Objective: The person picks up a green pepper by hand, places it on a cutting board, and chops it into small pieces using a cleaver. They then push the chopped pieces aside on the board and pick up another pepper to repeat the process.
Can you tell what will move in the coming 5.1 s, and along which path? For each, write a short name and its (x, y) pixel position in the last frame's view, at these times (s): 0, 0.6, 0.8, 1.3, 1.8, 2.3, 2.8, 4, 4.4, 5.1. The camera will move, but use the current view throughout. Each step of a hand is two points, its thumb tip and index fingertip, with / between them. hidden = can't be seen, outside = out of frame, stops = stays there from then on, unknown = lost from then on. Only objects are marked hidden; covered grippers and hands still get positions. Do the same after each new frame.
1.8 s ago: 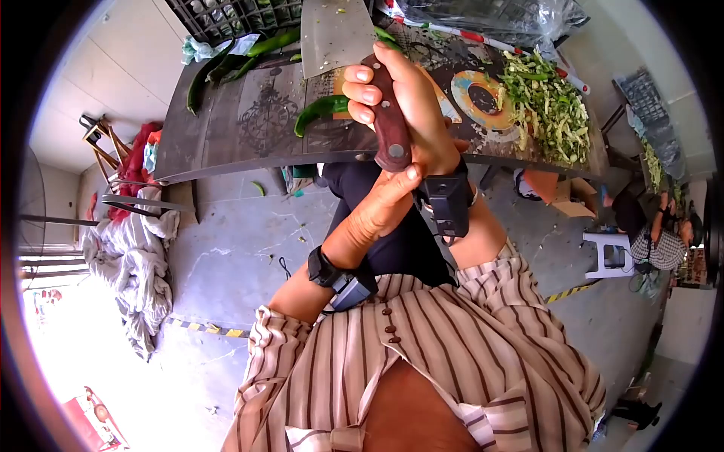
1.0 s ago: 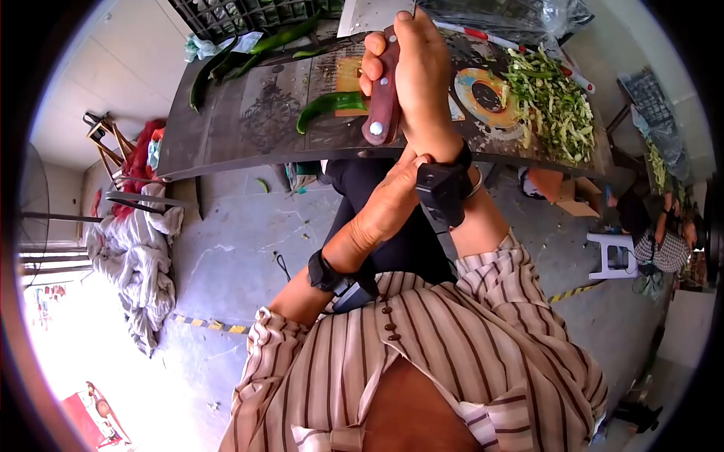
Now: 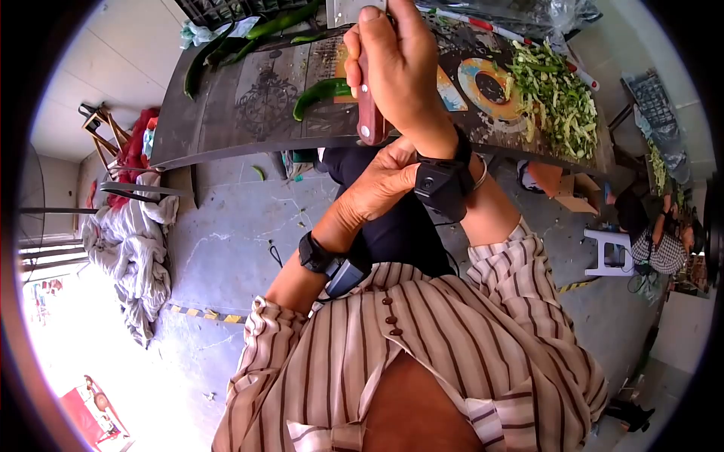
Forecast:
cleaver with wooden handle: (358, 11) (352, 26) (357, 21) (360, 12) (396, 28) (392, 16) (379, 42) (333, 81) (329, 77) (338, 69)
green pepper: (324, 90) (324, 90) (324, 90) (324, 90) (325, 91) (341, 94) (350, 89) (340, 99) (340, 98) (350, 97)
left hand: (426, 170)/(446, 134) (437, 183)/(456, 138) (446, 176)/(459, 130) (442, 173)/(459, 135) (323, 102)/(318, 78) (346, 109)/(332, 87) (350, 114)/(348, 98) (355, 127)/(354, 110) (355, 124)/(354, 107) (358, 118)/(358, 106)
right hand: (366, 16)/outside (378, 20)/(362, 32) (377, 20)/(357, 17) (371, 21)/(362, 25) (420, 46)/(418, 65) (419, 53)/(417, 58) (410, 68)/(428, 83) (374, 88)/(386, 85) (364, 84)/(383, 80) (374, 76)/(394, 77)

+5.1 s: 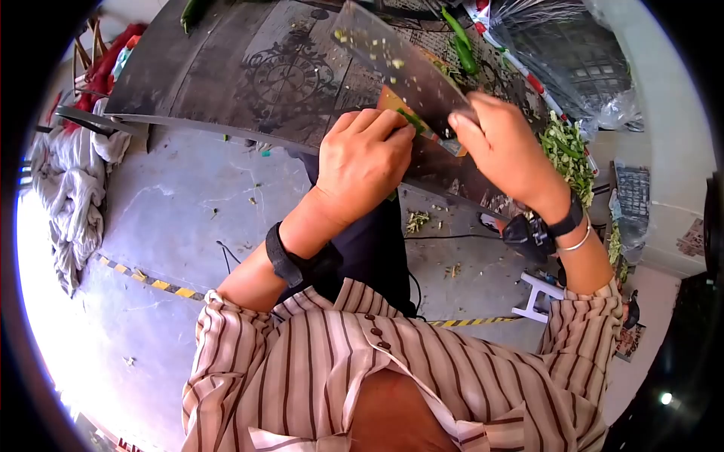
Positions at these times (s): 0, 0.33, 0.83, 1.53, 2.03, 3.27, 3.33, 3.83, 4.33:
cleaver with wooden handle: (412, 79) (415, 92) (401, 86) (379, 65) (421, 80) (399, 71) (384, 60) (418, 80) (404, 88)
green pepper: (407, 119) (401, 119) (391, 121) (428, 143) (418, 134) (409, 128) (414, 129) (408, 129) (397, 124)
left hand: (402, 144)/(410, 132) (404, 146)/(413, 133) (403, 160)/(407, 145) (406, 148)/(409, 142) stops
right hand: (455, 115)/(470, 123) (454, 137)/(466, 141) (444, 125)/(461, 134) (405, 86)/(421, 90) (457, 117)/(470, 126) (427, 101)/(444, 112) (415, 89)/(431, 94) (450, 121)/(468, 132) (432, 122)/(453, 129)

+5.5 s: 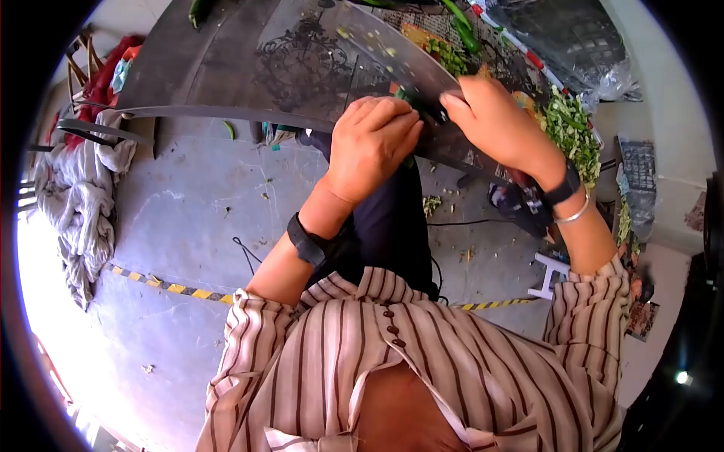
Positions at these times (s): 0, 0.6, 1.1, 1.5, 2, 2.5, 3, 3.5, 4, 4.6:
cleaver with wooden handle: (407, 66) (392, 48) (371, 23) (425, 54) (414, 65) (380, 33) (415, 68) (411, 73) (376, 54) (359, 36)
left hand: (414, 127)/(417, 116) (409, 110)/(411, 105) (406, 110)/(407, 102) (407, 108)/(408, 103) (410, 112)/(412, 106) (411, 112)/(411, 107) (409, 113)/(410, 107) (408, 114)/(408, 110) (405, 104)/(406, 99) (403, 115)/(407, 102)
right hand: (443, 97)/(461, 106) (426, 79)/(438, 86) (398, 51)/(406, 60) (451, 86)/(467, 102) (449, 98)/(463, 105) (404, 54)/(422, 55) (448, 104)/(464, 114) (447, 109)/(462, 119) (413, 80)/(426, 80) (388, 50)/(409, 53)

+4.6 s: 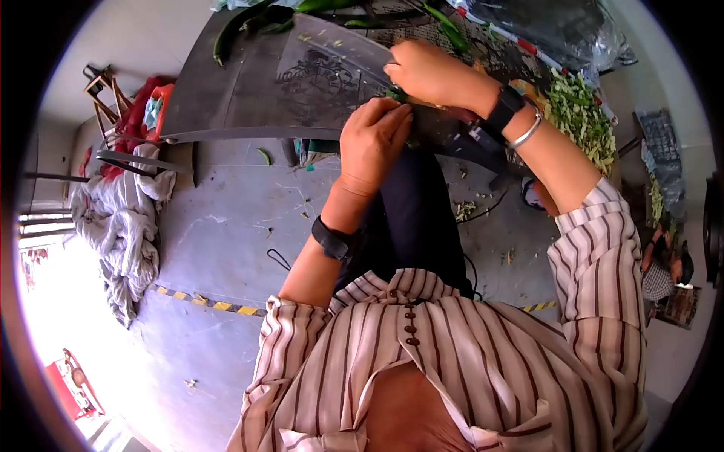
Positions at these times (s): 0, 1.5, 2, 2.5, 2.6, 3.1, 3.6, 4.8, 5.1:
cleaver with wooden handle: (355, 56) (411, 72) (369, 55) (404, 69) (403, 71) (403, 70) (405, 75) (403, 50) (397, 54)
left hand: (405, 118)/(407, 106) (417, 123)/(414, 110) stops
right hand: (381, 64)/(401, 64) (441, 96)/(462, 105) (401, 71)/(420, 77) (438, 95)/(458, 102) (435, 96)/(454, 102) (436, 89)/(460, 96) (445, 98)/(471, 111) (435, 70)/(453, 85) (429, 73)/(447, 79)

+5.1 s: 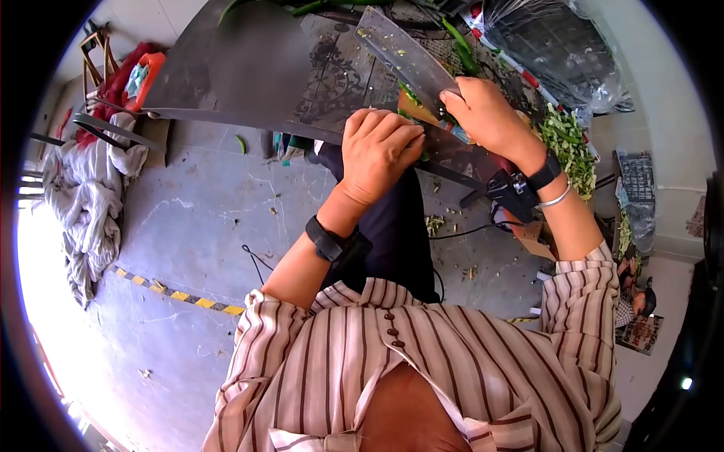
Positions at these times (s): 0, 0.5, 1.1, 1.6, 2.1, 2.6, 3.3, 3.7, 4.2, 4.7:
cleaver with wooden handle: (414, 66) (401, 54) (444, 57) (418, 95) (413, 101) (395, 88) (376, 73) (415, 45) (419, 82) (414, 86)
left hand: (417, 138)/(416, 131) (417, 140)/(417, 134) (416, 139)/(416, 131) (414, 139)/(415, 132) (418, 157)/(418, 140) (415, 151)/(416, 136) (409, 146)/(411, 133) (413, 144)/(415, 129) stops
right hand: (442, 92)/(457, 101) (424, 79)/(441, 94) (468, 87)/(474, 106) (451, 131)/(467, 137) (449, 126)/(465, 131) (426, 115)/(443, 118) (404, 98)/(416, 101) (433, 75)/(447, 85) (450, 113)/(463, 122) (449, 116)/(464, 126)

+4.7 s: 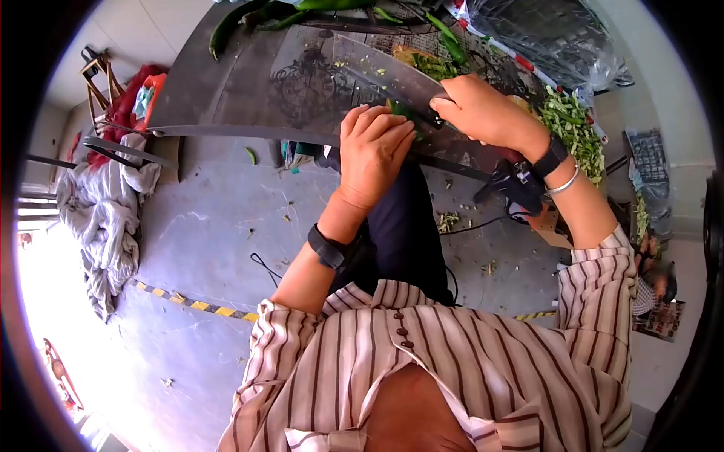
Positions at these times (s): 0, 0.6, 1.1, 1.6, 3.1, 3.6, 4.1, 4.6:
cleaver with wooden handle: (398, 81) (388, 77) (405, 55) (393, 84) (455, 48) (399, 89) (381, 88) (394, 70)
right hand: (436, 106)/(453, 115) (420, 95)/(442, 110) (430, 76)/(447, 84) (430, 105)/(447, 108) (481, 80)/(487, 99) (435, 116)/(451, 122) (421, 109)/(438, 112) (431, 96)/(451, 102)

